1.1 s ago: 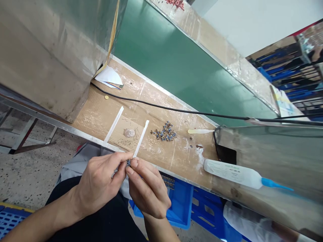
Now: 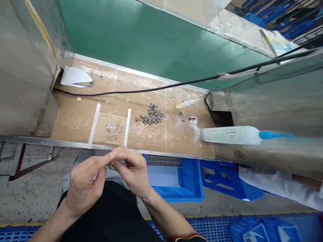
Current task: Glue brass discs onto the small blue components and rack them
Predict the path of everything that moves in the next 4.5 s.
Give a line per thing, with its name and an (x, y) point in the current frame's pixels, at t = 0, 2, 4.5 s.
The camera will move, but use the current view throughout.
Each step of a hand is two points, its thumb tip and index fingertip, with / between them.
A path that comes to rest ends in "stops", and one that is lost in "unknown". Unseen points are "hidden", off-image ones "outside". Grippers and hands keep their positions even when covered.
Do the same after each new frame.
left hand: (103, 164)/(117, 152) (134, 169)/(131, 155) unknown
right hand: (109, 160)/(108, 163) (145, 165)/(146, 162) unknown

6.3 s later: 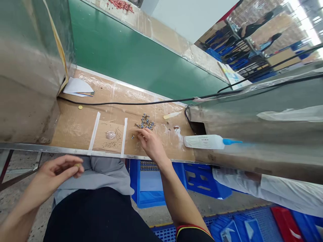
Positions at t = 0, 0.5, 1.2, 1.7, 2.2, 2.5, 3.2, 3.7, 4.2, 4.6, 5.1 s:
small blue component: (133, 136) (133, 135) (121, 136) (112, 137) (110, 138) (109, 138) (111, 138) (110, 140) (109, 139) (110, 138) (111, 137)
brass disc: hidden (98, 150) (94, 145) stops
left hand: (79, 167)/(81, 164) (97, 150)/(98, 142) (98, 146)/(99, 142) stops
right hand: (138, 135)/(133, 134) (134, 137)/(133, 138) (123, 137)/(123, 134) (117, 136)/(114, 136) (115, 138)/(112, 138) (114, 138)/(111, 138) (117, 138)/(114, 138) (117, 139)/(112, 140) (116, 139)/(110, 140) (116, 137)/(111, 137) (117, 137)/(112, 137)

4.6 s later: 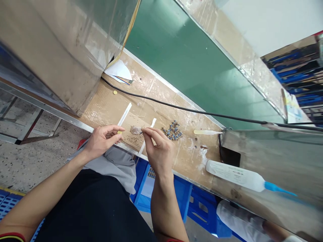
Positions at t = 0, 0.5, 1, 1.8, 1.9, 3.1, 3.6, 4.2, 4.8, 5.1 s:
small blue component: (140, 130) (142, 130) (143, 130) (144, 131) (145, 131) (135, 146) (134, 145) (131, 149) (134, 153) (136, 156)
brass disc: (120, 132) (120, 132) (120, 132) (120, 133) (120, 133) (130, 146) (130, 146) (129, 149) (133, 150) (135, 151)
left hand: (122, 135)/(125, 131) (122, 135)/(125, 131) (122, 135)/(124, 131) (123, 135)/(125, 131) (123, 135)/(125, 131) (131, 149)/(137, 141) (130, 149)/(137, 142) (128, 150)/(136, 144) (129, 152)/(139, 146) (130, 153)/(139, 150)
right hand: (146, 132)/(140, 130) (148, 132)/(142, 130) (149, 133)/(143, 131) (150, 132)/(145, 130) (150, 132)/(145, 130) (141, 148)/(138, 146) (140, 149)/(137, 146) (139, 155)/(133, 151) (139, 158)/(135, 155) (137, 165)/(137, 164)

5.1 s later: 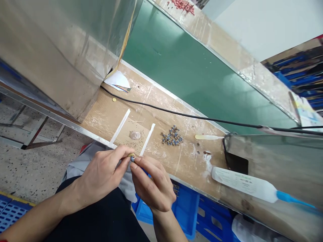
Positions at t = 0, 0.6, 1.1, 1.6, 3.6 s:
small blue component: (132, 159) (133, 163) (136, 164) (138, 165) hidden
left hand: (127, 157)/(135, 154) (129, 157)/(135, 156) (130, 158)/(135, 158) (133, 159)/(137, 161) (140, 164)/(134, 157)
right hand: (134, 169)/(133, 167) (136, 158)/(136, 157) (139, 159)/(138, 158) (142, 159)/(140, 159) (148, 175)/(148, 175)

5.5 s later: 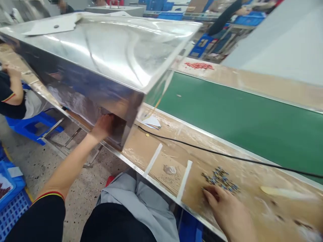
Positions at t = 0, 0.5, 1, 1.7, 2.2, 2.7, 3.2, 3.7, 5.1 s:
small blue component: hidden hidden (203, 187) (192, 178) (179, 169) (177, 169) (175, 169) (180, 170) (180, 169)
right hand: (204, 186)/(202, 189) (214, 188)/(207, 186) (206, 188)/(205, 189) (195, 177)/(193, 175) (183, 172)/(179, 169) (182, 171)/(176, 168) (180, 170)/(175, 167) (187, 172)/(182, 171) (186, 172)/(180, 168)

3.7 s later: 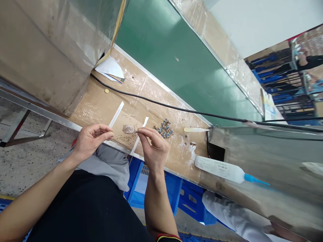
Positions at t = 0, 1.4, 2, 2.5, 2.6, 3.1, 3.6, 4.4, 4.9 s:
small blue component: (135, 131) (135, 130) (135, 129) (130, 143) (129, 144) (128, 147) (125, 152) (128, 158) (126, 153)
brass disc: (112, 134) (110, 131) (110, 132) (121, 142) (122, 143) (124, 147) (125, 148) (129, 155) (128, 148)
left hand: (114, 133)/(112, 132) (114, 133)/(113, 127) (115, 135)/(113, 129) (124, 147)/(124, 139) (125, 147)/(126, 140) (125, 149)/(129, 142) (122, 150)/(130, 145) (125, 154)/(133, 152) (123, 149)/(130, 146)
right hand: (142, 132)/(137, 132) (140, 132)/(136, 129) (141, 131)/(136, 129) (135, 147)/(134, 146) (133, 148)/(132, 146) (132, 149)/(131, 148) (130, 155)/(129, 153) (125, 165)/(126, 168) (134, 152)/(134, 147)

